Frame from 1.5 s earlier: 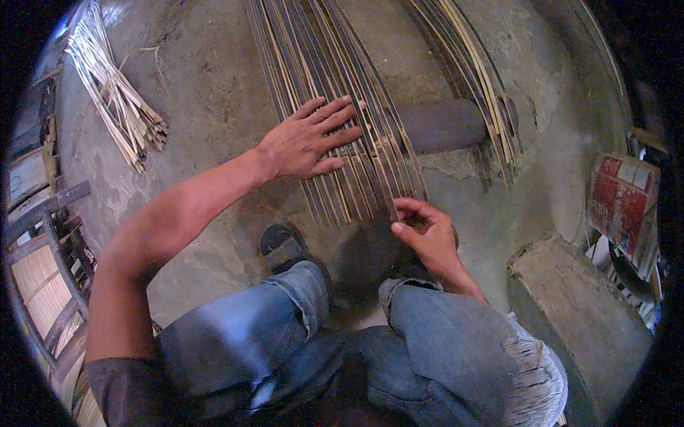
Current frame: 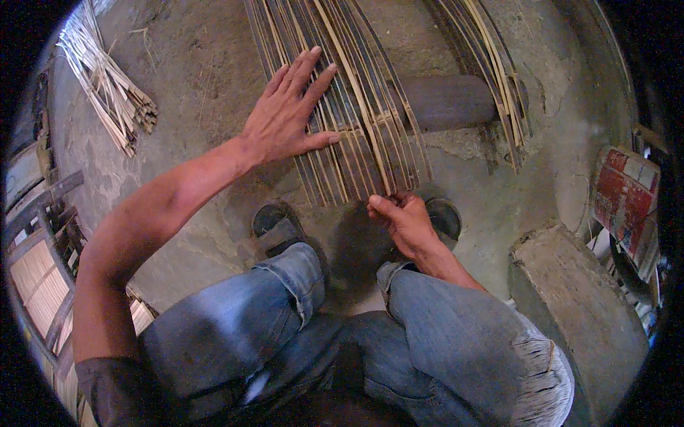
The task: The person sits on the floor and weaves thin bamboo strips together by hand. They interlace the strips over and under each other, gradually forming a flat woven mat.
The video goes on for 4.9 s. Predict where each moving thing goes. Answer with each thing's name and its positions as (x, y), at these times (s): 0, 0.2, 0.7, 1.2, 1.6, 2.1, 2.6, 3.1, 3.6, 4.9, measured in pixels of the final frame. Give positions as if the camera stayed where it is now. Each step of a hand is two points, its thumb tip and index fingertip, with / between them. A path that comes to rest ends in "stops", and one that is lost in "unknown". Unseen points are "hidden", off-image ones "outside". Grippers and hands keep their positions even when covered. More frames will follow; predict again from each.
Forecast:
thin bamboo strip: (398, 83) (398, 83) (398, 83) (398, 83) (398, 83) (398, 83) (403, 93) (442, 35) hidden (335, 72)
right hand: (372, 198)/(372, 198) (377, 195)/(377, 193) (392, 190)/(384, 198) (394, 191)/(389, 196) (405, 188)/(402, 190) (411, 190)/(407, 190) (426, 185)/(422, 183) (487, 177)/(481, 174) (485, 141)/(473, 103) (390, 182)/(377, 166)

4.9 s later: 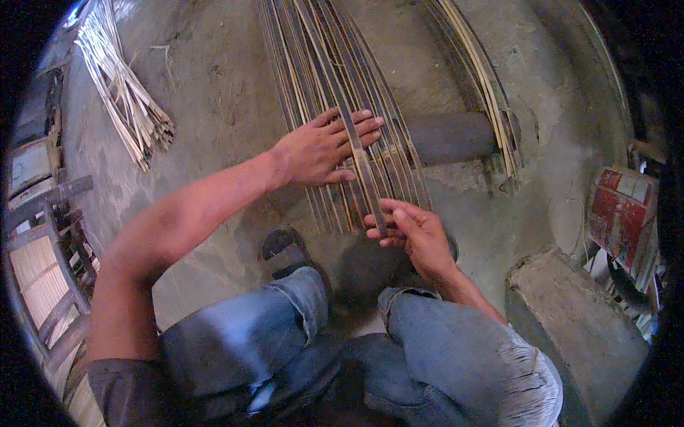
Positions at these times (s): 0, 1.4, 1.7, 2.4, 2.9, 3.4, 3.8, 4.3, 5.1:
thin bamboo strip: (344, 112) (290, 144) (290, 142) (279, 115) (279, 115) hidden hidden hidden hidden
thin bamboo strip: hidden hidden hidden hidden (468, 87) (446, 85) (425, 87) (398, 108) (379, 126)
pale bamboo strip: hidden hidden hidden (481, 87) (474, 81) (459, 75) (470, 93) stops
left hand: (353, 177)/(376, 131) (275, 114)/(279, 108) (288, 108)/(279, 105) (268, 97)/(256, 83) (289, 111)/(276, 79) (317, 114)/(315, 76) (339, 148)/(361, 108) (348, 161)/(369, 118) (347, 160)/(348, 103)
right hand: (390, 211)/(379, 196) (324, 240)/(324, 242) (324, 233)/(322, 237) (490, 185)/(488, 182) (495, 172)/(485, 169) (467, 184)/(466, 182) (456, 191)/(461, 189) (427, 218)/(429, 204) (394, 225)/(393, 222)

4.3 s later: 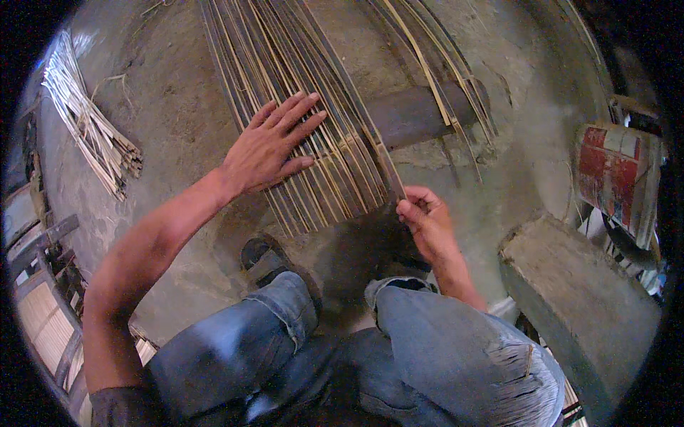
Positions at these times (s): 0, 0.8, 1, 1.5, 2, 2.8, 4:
thin bamboo strip: (355, 96) (339, 117) (338, 120) (340, 122) hidden hidden hidden
pale bamboo strip: (421, 60) (421, 60) (421, 60) (421, 60) (421, 60) (415, 53) (340, 65)
left hand: (310, 159)/(324, 112) (309, 158)/(301, 101) (310, 157)/(303, 99) (311, 158)/(317, 105) (312, 157)/(318, 106) (309, 161)/(327, 120) (312, 164)/(330, 124)
right hand: (402, 205)/(403, 190) (369, 217)/(369, 213) (368, 216)/(370, 213) (365, 214)/(369, 207) (378, 204)/(382, 197) (448, 126)/(442, 124) (396, 207)/(397, 201)

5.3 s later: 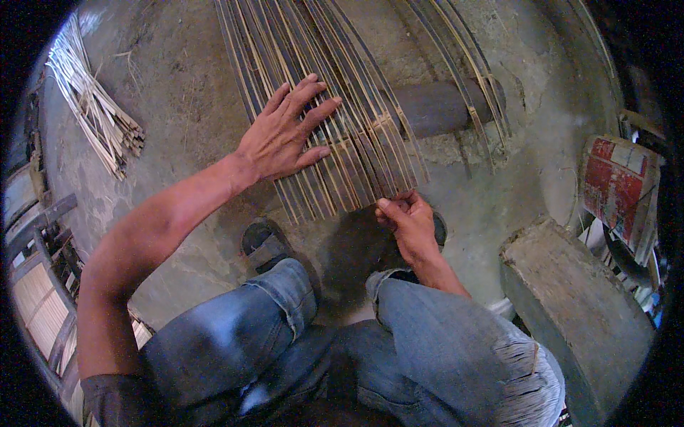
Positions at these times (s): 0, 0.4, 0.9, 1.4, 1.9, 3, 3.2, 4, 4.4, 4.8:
thin bamboo strip: (461, 85) (461, 85) (461, 83) outside (383, 50) (389, 76) (385, 80) (292, 6) (279, 63) (226, 111)
right hand: (381, 201)/(391, 196) (382, 199)/(387, 193) (485, 178)/(484, 174) (456, 143)/(441, 121) (438, 171)/(436, 164) (435, 174)/(443, 175) (434, 173)/(436, 170) (396, 216)/(390, 193) (330, 213)/(332, 190) (297, 248)/(295, 250)

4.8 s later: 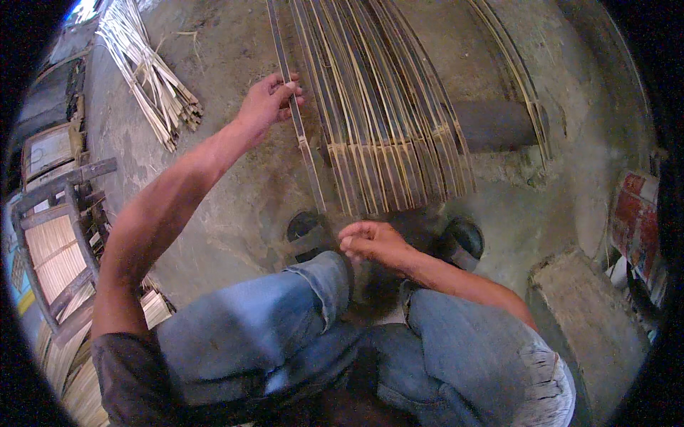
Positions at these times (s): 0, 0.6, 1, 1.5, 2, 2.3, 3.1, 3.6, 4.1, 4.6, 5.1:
thin bamboo strip: (292, 101) (326, 110) (324, 112) (314, 98) (326, 79) hidden hidden hidden hidden hidden hidden
thin bamboo strip: (515, 77) (515, 77) (515, 77) (515, 77) (513, 71) (482, 65) (487, 28) (397, 64) (395, 107) (380, 110) (382, 113)
left hand: (294, 83)/(297, 78) (324, 91)/(322, 90) (325, 92)/(323, 93) (315, 95)/(305, 89) (348, 103)/(338, 58) (384, 150)/(408, 107) (395, 157)/(414, 115) (391, 155)/(408, 114) (383, 137)/(390, 86) (370, 124)/(360, 68) (371, 125)/(375, 73)
right hand: (342, 239)/(339, 241) (358, 220)/(360, 216) (357, 218)/(361, 215) (485, 197)/(481, 193) (529, 171)/(529, 172) (510, 170)/(506, 173) (532, 188)/(527, 180) (431, 203)/(425, 186) (422, 222)/(416, 209) (402, 211)/(398, 214) (403, 210)/(405, 214)

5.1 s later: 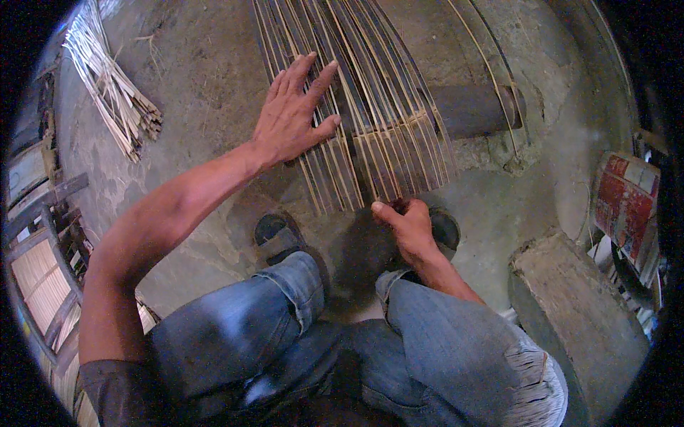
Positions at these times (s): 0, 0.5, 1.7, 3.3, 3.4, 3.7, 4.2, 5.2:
thin yellowish bamboo strip: (489, 73) (489, 73) (438, 60) (434, 82) stops
thin dark bamboo strip: (506, 66) (506, 66) (506, 66) (329, 61) (330, 74) (346, 105) (327, 109) (314, 116)
left hand: (334, 118)/(336, 62) (343, 122)/(337, 67) (364, 143)/(375, 89) (362, 147)/(375, 97) (359, 144)/(371, 94) (333, 129)/(326, 77) (305, 105)/(303, 73) (310, 109)/(294, 70)
right hand: (374, 205)/(377, 209) (371, 213)/(373, 205) (482, 155)/(480, 151) (381, 221)/(380, 194) (375, 222)/(374, 196) (379, 229)/(380, 210) (358, 215)/(365, 214) (337, 214)/(348, 216)

